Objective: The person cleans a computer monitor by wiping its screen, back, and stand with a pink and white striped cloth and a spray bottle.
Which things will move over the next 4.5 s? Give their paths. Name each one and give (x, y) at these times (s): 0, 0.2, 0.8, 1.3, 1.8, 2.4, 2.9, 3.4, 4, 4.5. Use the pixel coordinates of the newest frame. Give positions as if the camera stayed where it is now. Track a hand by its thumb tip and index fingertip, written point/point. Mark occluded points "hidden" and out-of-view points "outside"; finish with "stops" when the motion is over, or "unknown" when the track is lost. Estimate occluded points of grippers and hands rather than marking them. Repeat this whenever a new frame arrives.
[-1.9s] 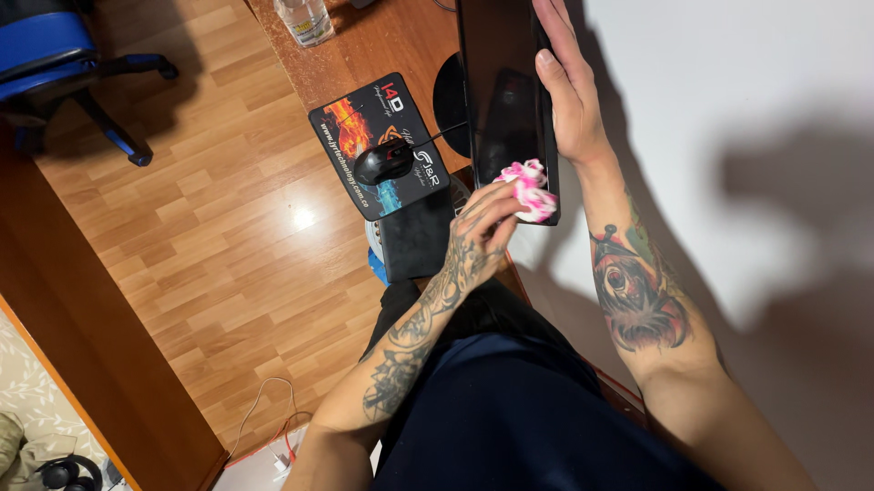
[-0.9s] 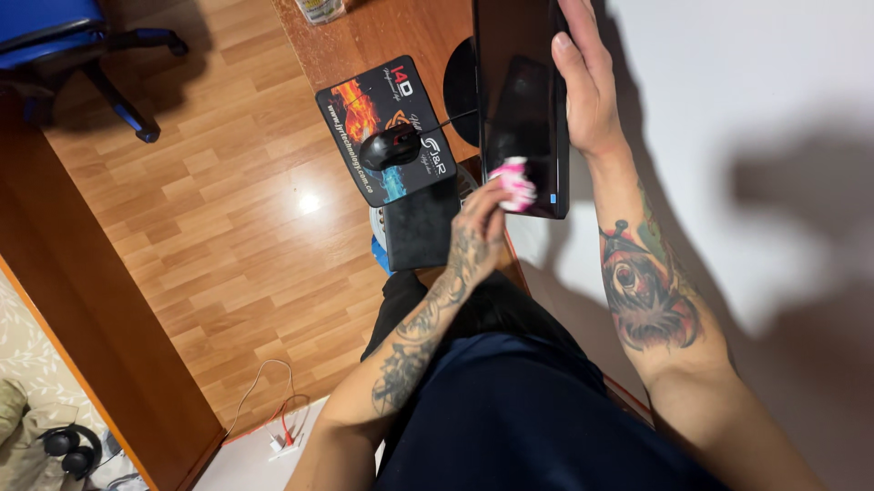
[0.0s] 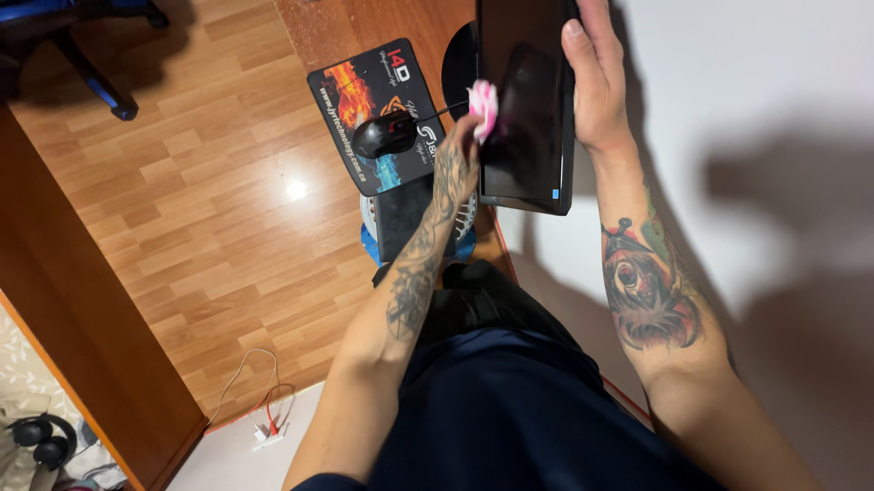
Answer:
pink and white striped cloth: (482, 108) (475, 150) (472, 119) (477, 101) (466, 155) (462, 95) (477, 44) (472, 14) (477, 122) (476, 47)
left hand: (471, 142)/(477, 121) (473, 179)/(476, 158) (481, 145)/(476, 122) (482, 123)/(475, 102) (466, 184)/(468, 160) (463, 126)/(462, 102) (478, 86)/(479, 61) (462, 39)/(470, 25) (468, 140)/(477, 125) (469, 66)/(472, 51)
right hand: (571, 28)/outside (568, 30)/outside (562, 36)/outside (564, 30)/outside (541, 46)/outside outside outside outside stops

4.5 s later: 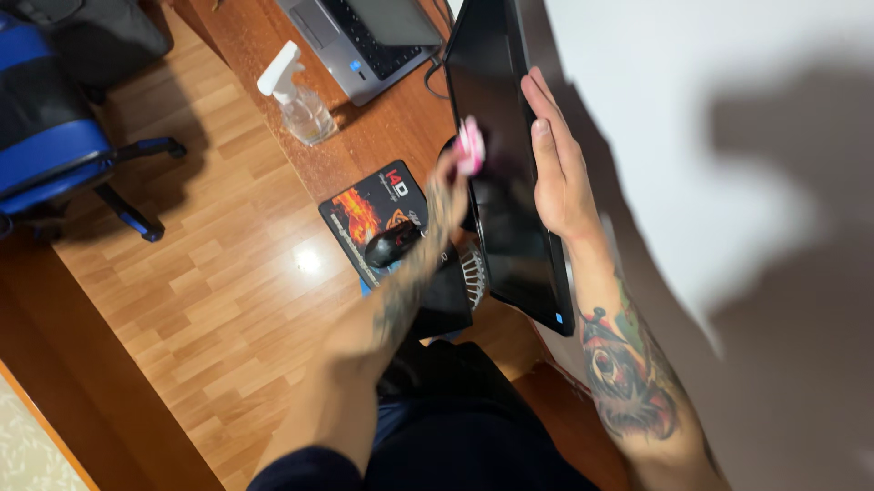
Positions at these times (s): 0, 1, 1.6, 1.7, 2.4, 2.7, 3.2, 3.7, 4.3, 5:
pink and white striped cloth: (470, 146) (489, 216) (488, 144) (494, 198) (478, 36) (499, 97) (517, 217) outside (527, 276) (482, 2)
left hand: (466, 162)/(467, 150) (477, 233)/(481, 216) (482, 173)/(481, 149) (486, 222)/(488, 199) (471, 56)/(469, 37) (487, 128)/(492, 100) (508, 229)/(512, 218) (483, 12)/outside (510, 276)/(515, 276) (468, 33)/(471, 16)
right hand: (542, 121)/(526, 82) (544, 123)/(525, 82) (543, 121)/(526, 83) (543, 120)/(526, 81) (548, 122)/(532, 84) (549, 118)/(533, 78) (554, 119)/(528, 80) (554, 119)/(536, 78) (572, 119)/(529, 74) (546, 121)/(527, 85)

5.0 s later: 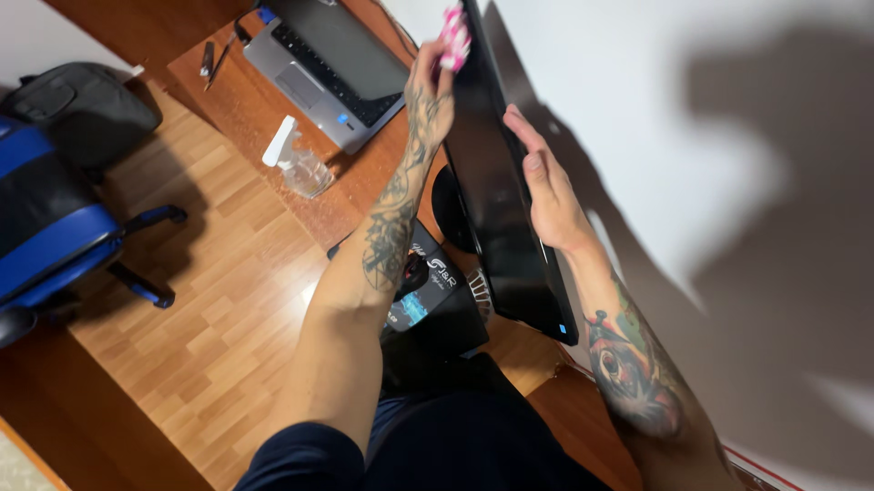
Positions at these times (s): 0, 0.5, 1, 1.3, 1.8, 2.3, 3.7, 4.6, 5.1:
pink and white striped cloth: (453, 38) (455, 35) (427, 80) (474, 44) (479, 87) (486, 102) (476, 194) (489, 218) (487, 238)
left hand: (444, 67)/(446, 53) (455, 65)/(442, 45) (435, 103)/(432, 85) (462, 64)/(462, 39) (469, 133)/(473, 110) (482, 147)/(483, 129) (480, 210)/(475, 199) (495, 227)/(488, 211) (492, 244)/(487, 231)
right hand: (532, 152)/(509, 117) (516, 153)/(506, 113) (513, 151)/(504, 109) (522, 147)/(510, 105) (525, 144)/(510, 103) (544, 137)/(521, 95) (523, 126)/(519, 83) (530, 128)/(523, 91) (536, 118)/(527, 83)

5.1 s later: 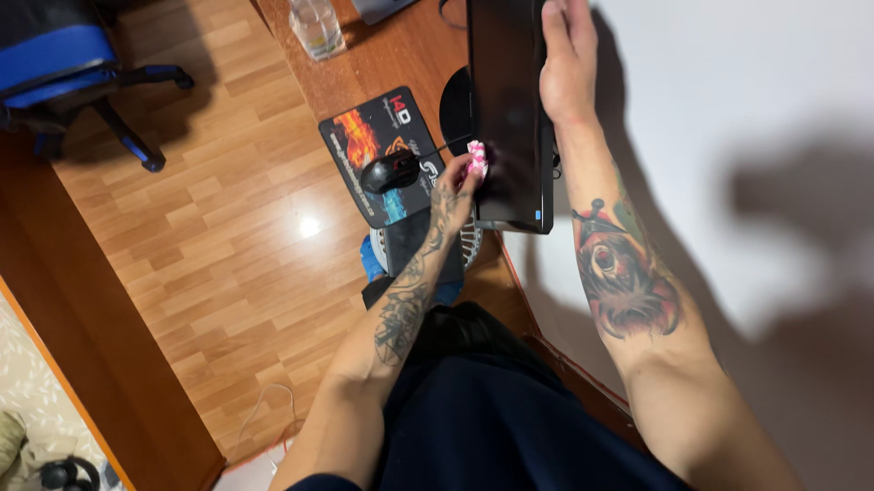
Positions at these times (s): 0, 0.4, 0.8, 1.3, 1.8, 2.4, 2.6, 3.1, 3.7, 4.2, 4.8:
pink and white striped cloth: (477, 160) (533, 135) (533, 146) (539, 169) (529, 159) (522, 150) (506, 135) (510, 120) (523, 159) (502, 188) (479, 149)
left hand: (480, 166)/(479, 153) (541, 171)/(532, 141) (535, 178)/(532, 155) (537, 204)/(537, 186) (530, 191)/(531, 174) (530, 170)/(529, 152) (511, 150)/(508, 136) (514, 147)/(512, 134) (525, 185)/(524, 171) (504, 201)/(503, 189) (481, 162)/(484, 153)
right hand: (550, 8)/outside (568, 69)/(564, 24) (574, 67)/(567, 24) (577, 65)/(570, 23) (578, 65)/(572, 22) (572, 61)/(564, 20) (571, 62)/(562, 19) (566, 64)/(558, 23) (566, 68)/(557, 29) (561, 73)/(553, 33) (558, 72)/(553, 35)

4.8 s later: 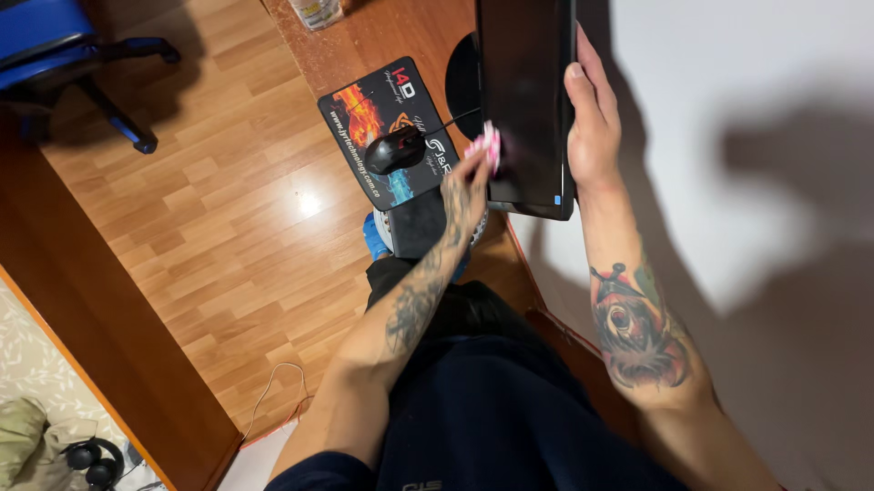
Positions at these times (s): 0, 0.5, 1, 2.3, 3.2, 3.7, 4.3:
pink and white striped cloth: (486, 147) (494, 128) (497, 109) (480, 121) (494, 134) (489, 125) (478, 75)
left hand: (488, 161)/(490, 151) (493, 135)/(490, 119) (495, 124)/(495, 107) (481, 140)/(475, 96) (495, 161)/(496, 113) (470, 130)/(491, 97) (469, 76)/(477, 46)
right hand: (576, 73)/(569, 31) (581, 69)/(567, 30) (571, 67)/(561, 29) (543, 51)/(543, 9) stops

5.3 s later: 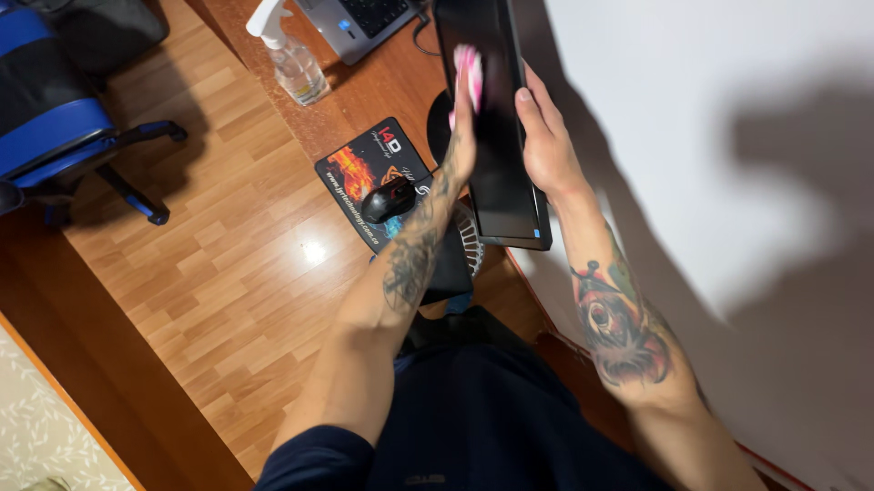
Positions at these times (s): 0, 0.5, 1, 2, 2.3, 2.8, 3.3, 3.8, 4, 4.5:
pink and white striped cloth: (468, 78) (477, 85) (461, 83) (469, 98) (499, 130) (489, 130) (490, 122) (494, 100) (464, 74) (465, 65)
left hand: (461, 93)/(463, 58) (479, 104)/(485, 59) (449, 90)/(471, 74) (459, 108)/(469, 73) (494, 165)/(493, 114) (489, 160)/(481, 110) (490, 157)/(485, 107) (491, 139)/(493, 85) (454, 77)/(461, 52) (455, 64)/(463, 38)
right hand: (525, 95)/(515, 63) (524, 90)/(516, 57) (523, 88)/(516, 55) (529, 41)/(525, 21) (535, 46)/(527, 23) (532, 44)/(526, 22) (527, 40)/(523, 19) (529, 38)/(519, 14) (525, 40)/(518, 17) (526, 35)/(515, 9)

